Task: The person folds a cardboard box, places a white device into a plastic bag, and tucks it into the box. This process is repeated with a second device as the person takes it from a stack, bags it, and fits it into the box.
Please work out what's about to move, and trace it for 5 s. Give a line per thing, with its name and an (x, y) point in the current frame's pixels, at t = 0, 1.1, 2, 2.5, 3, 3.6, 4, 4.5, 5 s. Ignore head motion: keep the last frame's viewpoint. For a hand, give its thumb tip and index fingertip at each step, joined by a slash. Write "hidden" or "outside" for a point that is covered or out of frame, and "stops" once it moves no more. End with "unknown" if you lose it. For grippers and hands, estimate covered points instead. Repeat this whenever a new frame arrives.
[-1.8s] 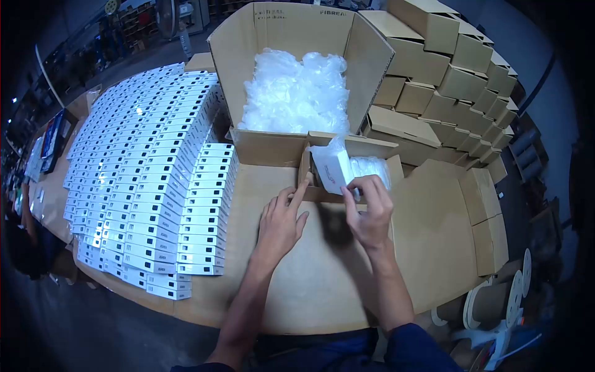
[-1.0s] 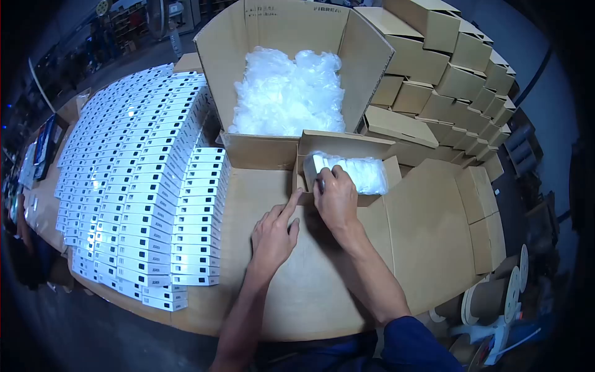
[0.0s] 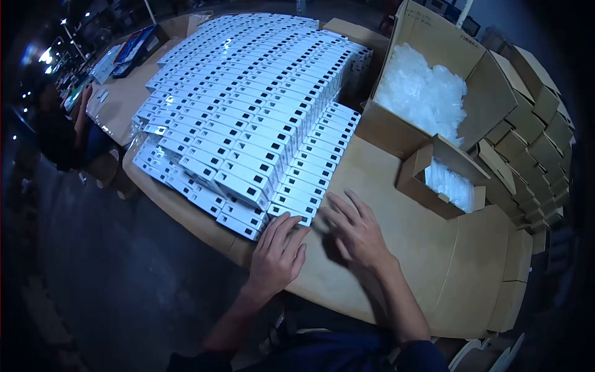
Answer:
white device with a red logo: (289, 216) (401, 225) (482, 101) (473, 111) (448, 212) (427, 245) (417, 249) (416, 244) (441, 247)
clear plastic bag: hidden hidden (452, 86) (467, 106) (441, 195) (411, 254) (408, 263) (411, 240) (403, 251)
left hand: (300, 246)/(306, 230) (404, 257)/(418, 249) (452, 88)/(448, 85) (457, 100)/(452, 100) (428, 189)/(429, 179) (398, 211)/(411, 219) (417, 254)/(416, 250) (405, 241)/(400, 232) (410, 265)/(405, 236)
right hand: (339, 234)/(325, 210) (425, 229)/(413, 210) (478, 102)/(481, 84) (474, 117)/(476, 101) (444, 217)/(444, 216) (424, 261)/(428, 257) (418, 265)/(421, 257) (410, 254)/(411, 252) (442, 264)/(446, 249)

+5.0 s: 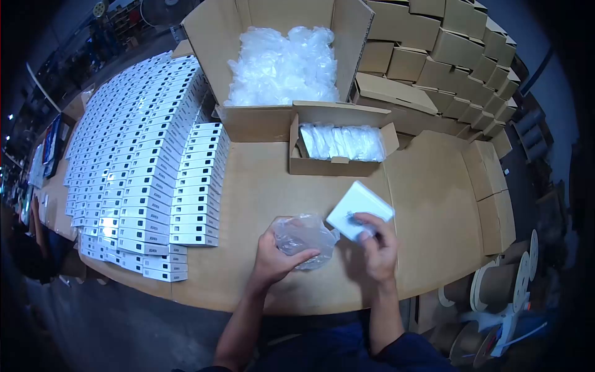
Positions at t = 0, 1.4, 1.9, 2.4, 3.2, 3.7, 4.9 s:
white device with a red logo: (360, 213) (322, 228) (296, 221) (304, 234) (315, 244) (306, 249) (305, 239)
clear plastic bag: (304, 241) (309, 262) (296, 253) (303, 245) (315, 246) (303, 248) (303, 236)
left hand: (317, 253)/(301, 224) (296, 243)/(302, 235) (268, 228)/(284, 220) (270, 231)/(280, 213) (287, 240)/(285, 240) (270, 226)/(272, 223) (285, 228)/(290, 225)
right hand: (358, 237)/(357, 217) (325, 218)/(337, 207) (324, 243)/(323, 227) (329, 235)/(329, 230) (342, 229)/(341, 228) (311, 254)/(324, 216) (334, 229)/(324, 217)

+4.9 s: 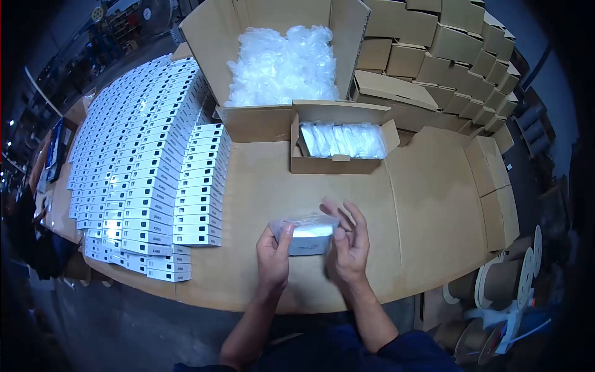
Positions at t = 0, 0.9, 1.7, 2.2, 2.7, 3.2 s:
white device with a red logo: (307, 237) (315, 240) (310, 129) (296, 130) (293, 135) (283, 141)
clear plastic bag: (305, 234) (312, 241) (310, 127) (296, 128) (293, 133) (282, 139)
left hand: (287, 227)/(292, 223) (304, 248)/(304, 234) (283, 172)/(289, 144) (272, 178)/(277, 152) (271, 177)/(277, 152) (255, 243)/(258, 225)
right hand: (335, 227)/(326, 215) (325, 241)/(328, 221) (322, 138)/(331, 132) (297, 138)/(303, 128) (287, 162)/(297, 138) (288, 190)/(282, 169)

